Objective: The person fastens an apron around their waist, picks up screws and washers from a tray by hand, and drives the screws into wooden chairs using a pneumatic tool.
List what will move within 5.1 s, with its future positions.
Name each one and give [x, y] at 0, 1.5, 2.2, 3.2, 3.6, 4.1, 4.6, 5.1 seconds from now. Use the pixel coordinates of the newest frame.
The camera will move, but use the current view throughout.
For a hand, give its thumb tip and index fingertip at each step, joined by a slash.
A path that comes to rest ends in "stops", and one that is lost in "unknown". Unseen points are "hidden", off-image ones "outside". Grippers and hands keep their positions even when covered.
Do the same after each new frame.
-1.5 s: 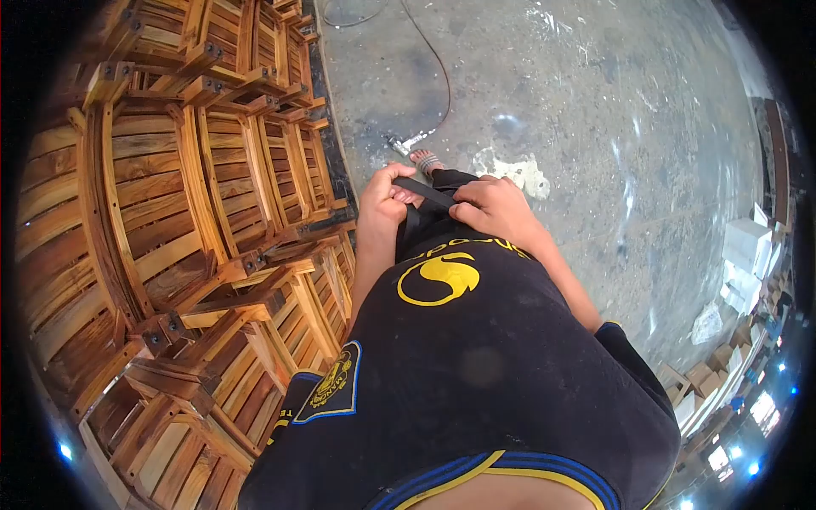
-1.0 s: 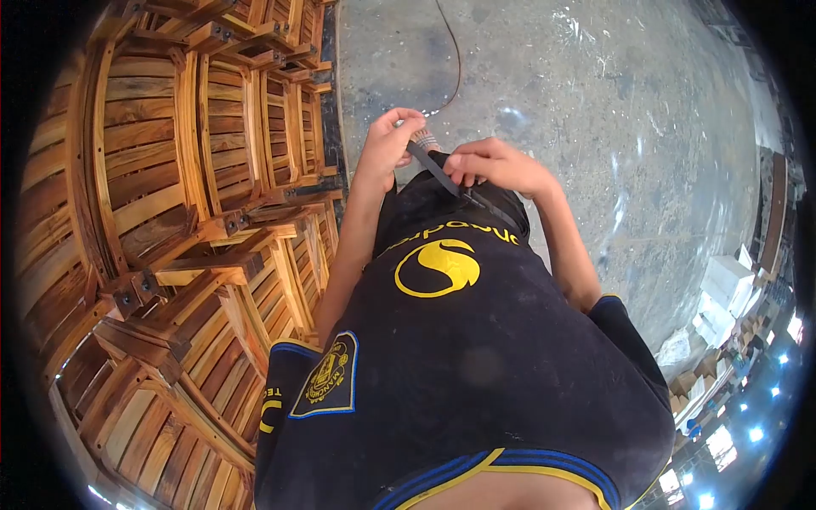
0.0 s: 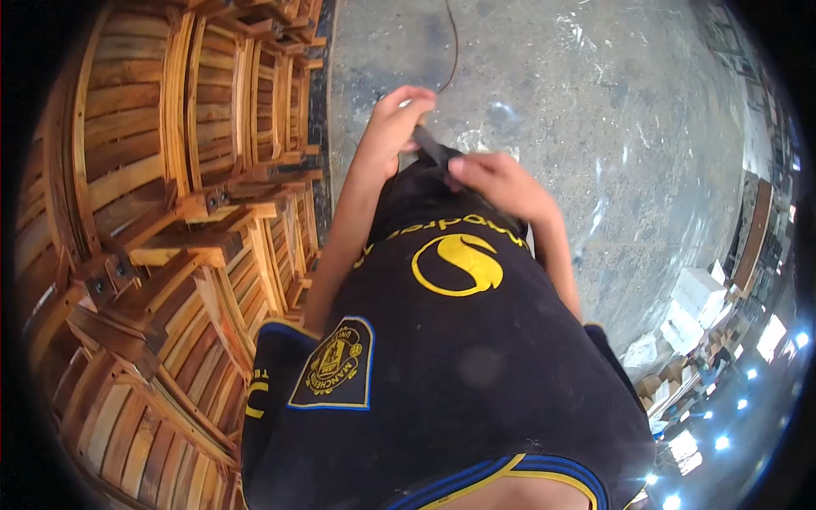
left hand: [430, 104]/[428, 96] [362, 289]/[353, 276] [428, 167]/[438, 163] [457, 197]/[459, 176] [407, 222]/[400, 183] [402, 341]/[406, 334] [451, 334]/[451, 323] [468, 319]/[460, 309]
right hand: [454, 168]/[455, 182] [390, 162]/[394, 162] [463, 182]/[444, 152] [476, 196]/[472, 174] [480, 238]/[478, 223] [480, 249]/[472, 237] [444, 234]/[430, 224] [457, 192]/[435, 189]

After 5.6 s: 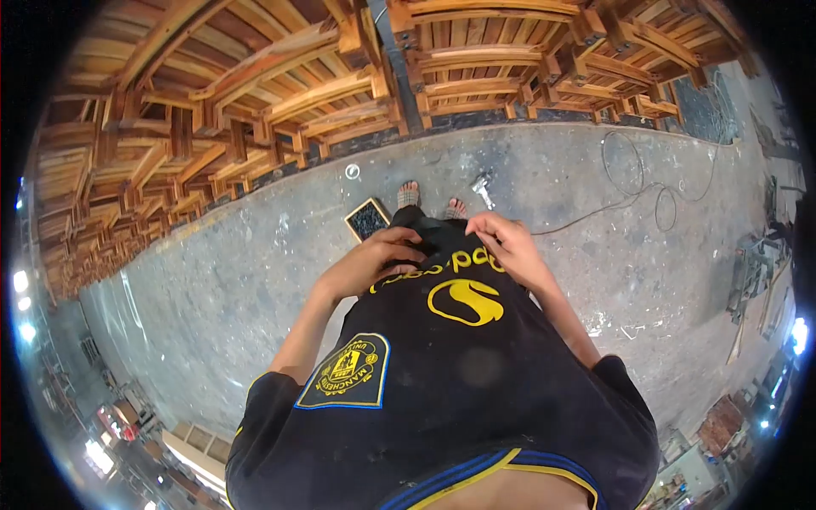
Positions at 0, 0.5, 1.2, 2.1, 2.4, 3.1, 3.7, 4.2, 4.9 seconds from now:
left hand: [408, 267]/[421, 251] [414, 121]/[417, 134] [331, 175]/[343, 186] [249, 236]/[264, 245] [312, 227]/[319, 244] [355, 301]/[361, 292] [354, 293]/[370, 295] [336, 272]/[344, 275] [340, 263]/[345, 264]
right hand: [476, 237]/[472, 232] [469, 235]/[457, 219] [436, 181]/[431, 186] [426, 215]/[421, 212] [421, 201]/[421, 200] [483, 225]/[486, 228] [512, 229]/[512, 232] [498, 243]/[499, 247] [507, 224]/[507, 228]

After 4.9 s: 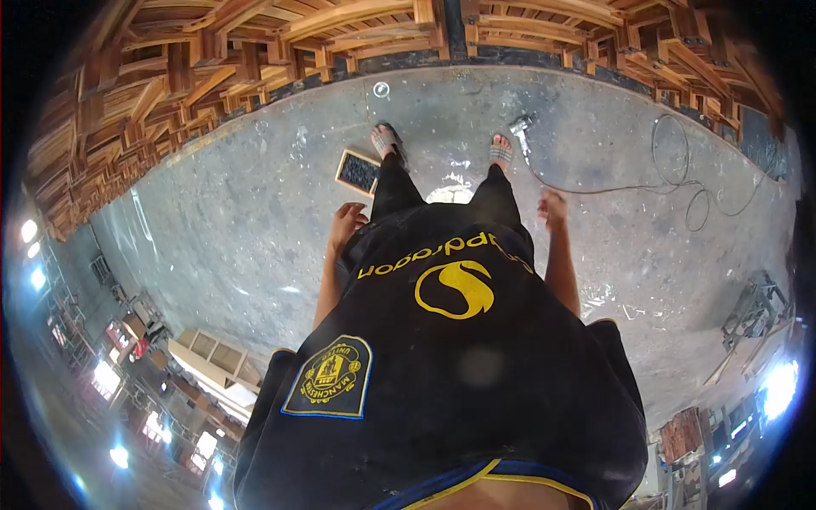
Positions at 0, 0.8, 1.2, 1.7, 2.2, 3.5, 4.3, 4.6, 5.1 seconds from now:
wooden tray of washers and screws: [360, 172] [360, 172] [360, 172] [360, 172] [360, 172] hidden [346, 187] [343, 170] [332, 146]
left hand: [358, 205]/[363, 205] [289, 150]/[296, 147] [313, 193]/[318, 196] [297, 166]/[303, 169] [313, 217]/[308, 217] [334, 160]/[333, 166] [348, 169]/[346, 173] [341, 150]/[337, 153] [339, 122]/[336, 126]
right hand: [543, 190]/[542, 194] [446, 219]/[451, 213] [441, 114]/[441, 117] [443, 188]/[443, 196] [363, 219]/[380, 223] [515, 112]/[522, 105] [446, 43]/[447, 34] stops

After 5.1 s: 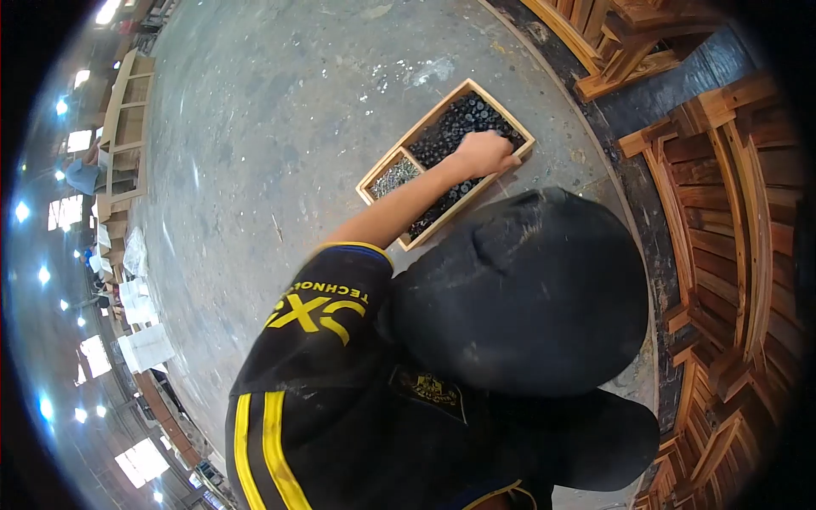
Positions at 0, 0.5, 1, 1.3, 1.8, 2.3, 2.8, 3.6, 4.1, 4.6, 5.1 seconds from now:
handful of black washers and screws: hidden hidden hidden hidden hidden hidden hidden [465, 131] [458, 144] [451, 124] [447, 126]
left hand: [515, 164]/[499, 158] [412, 192]/[407, 174] [407, 188]/[409, 181] [389, 182]/[391, 177] [402, 188]/[392, 181] [401, 183]/[395, 181] [405, 151]/[410, 163] [463, 126]/[471, 128] [462, 119]/[464, 135] [447, 103]/[456, 114] [434, 100]/[445, 113]
right hand: [684, 309]/[695, 303] [674, 333]/[682, 327] [656, 374]/[662, 366] [648, 381]/[654, 371] [552, 228]/[548, 201] [575, 249]/[572, 232] [460, 142]/[466, 133] [476, 105]/[467, 116] [500, 100]/[492, 113] [505, 117]/[490, 118] [523, 134]/[508, 137]

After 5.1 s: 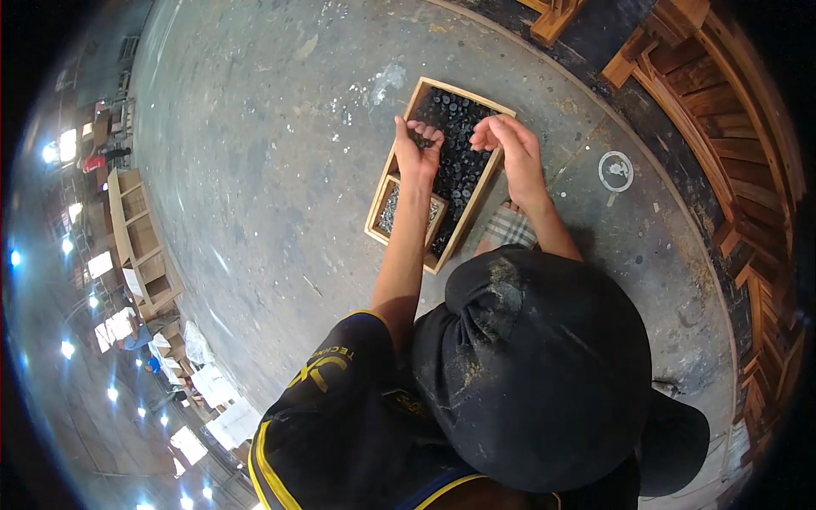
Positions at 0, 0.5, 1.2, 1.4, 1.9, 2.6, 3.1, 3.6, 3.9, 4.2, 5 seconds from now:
handful of black washers and screws: [421, 138] [384, 175] [367, 216] [363, 208] [369, 217] [367, 221] [354, 240] [402, 230] [399, 227] [399, 224] [383, 233]
left hand: [396, 117]/[412, 125] [375, 158]/[384, 144] [357, 201]/[364, 194] [349, 193]/[358, 186] [355, 203]/[367, 198] [349, 206]/[362, 204] [341, 226]/[348, 225] [390, 203]/[407, 204] [383, 201]/[402, 195] [384, 202]/[399, 197] [374, 212]/[381, 219]
right hand: [494, 122]/[480, 131] [423, 197]/[421, 191] [396, 221]/[393, 215] [402, 221]/[403, 217] [401, 236]/[398, 220] [400, 235]/[410, 228] [385, 180]/[390, 206] [372, 168]/[375, 197] [367, 180]/[372, 207] [374, 173]/[382, 201] [395, 171]/[397, 194]

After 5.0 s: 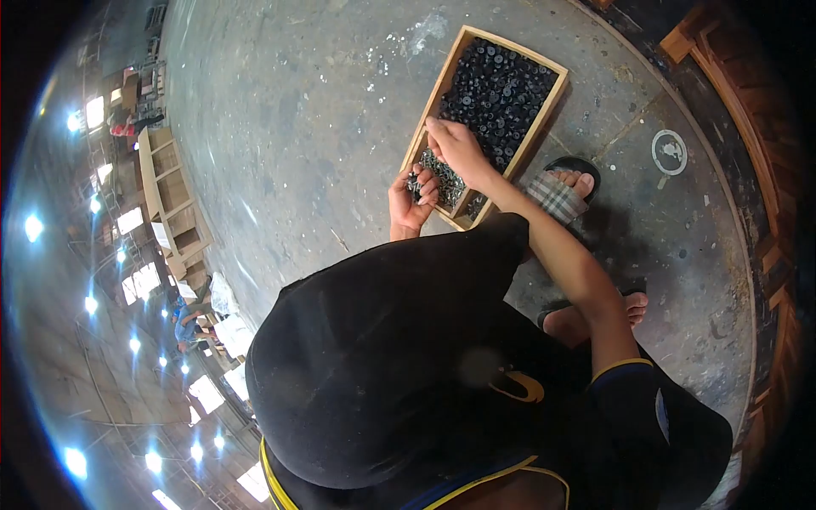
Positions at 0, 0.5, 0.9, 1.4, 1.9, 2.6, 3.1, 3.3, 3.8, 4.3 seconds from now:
silver pneumatic screwdriver with air hose: hidden hidden hidden [709, 422] [681, 416] [682, 409] [689, 444] [714, 421] [777, 378] [765, 382]
handful of black washers and screws: [414, 187] [413, 185] [408, 183] [547, 130] [673, 232] [714, 274] [733, 297] [731, 289] [776, 247] [773, 259]
left hand: [407, 165]/[414, 172] [404, 159]/[418, 169] [400, 156]/[422, 157] [544, 87]/[571, 107] [699, 217]/[684, 239] [771, 355]/[756, 360] [754, 298]/[739, 314] [750, 291]/[735, 307] [790, 249]/[781, 266] [787, 264]/[775, 284]
right hand: [431, 120]/[433, 145] [429, 138]/[432, 159] [434, 134]/[433, 154] [644, 243]/[649, 245] [657, 417]/[660, 416] [664, 402]/[673, 406] [661, 447]/[673, 434] [680, 421]/[694, 408] [751, 322]/[756, 309] [739, 329]/[745, 315]

